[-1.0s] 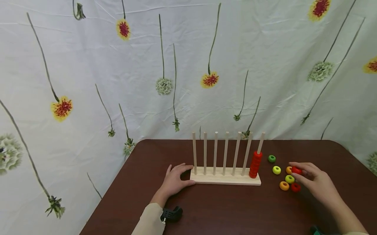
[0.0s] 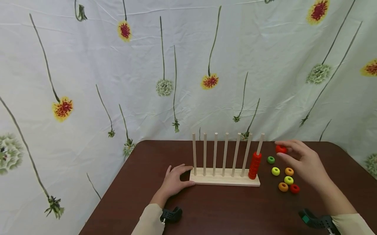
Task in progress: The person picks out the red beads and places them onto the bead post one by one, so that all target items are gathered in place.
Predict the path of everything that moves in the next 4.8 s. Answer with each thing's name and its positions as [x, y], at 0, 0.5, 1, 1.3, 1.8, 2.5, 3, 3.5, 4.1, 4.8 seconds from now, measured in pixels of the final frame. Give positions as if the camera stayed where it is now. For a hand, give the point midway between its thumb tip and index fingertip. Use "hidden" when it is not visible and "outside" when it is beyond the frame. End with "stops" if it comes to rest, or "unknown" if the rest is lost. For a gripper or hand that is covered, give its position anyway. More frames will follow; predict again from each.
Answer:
red bead: [281, 149] [273, 141] [267, 133] [264, 132] [262, 136] [260, 145] [259, 150] stops
right hand: [268, 149] [261, 142] [255, 134] [252, 132] [250, 137] [248, 147] [246, 151] [246, 153] [246, 164] [263, 171]

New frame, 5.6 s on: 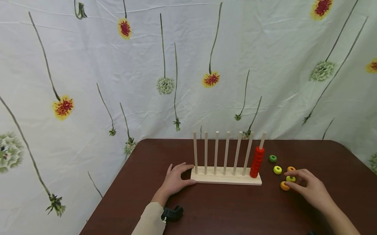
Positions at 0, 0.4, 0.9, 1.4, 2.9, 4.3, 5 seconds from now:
red bead: [296, 188] [296, 188] [296, 188] [297, 189] [291, 170] [273, 131] [265, 129]
right hand: [276, 179] [281, 181] [283, 185] [282, 186] [277, 169] [260, 132] [253, 130]

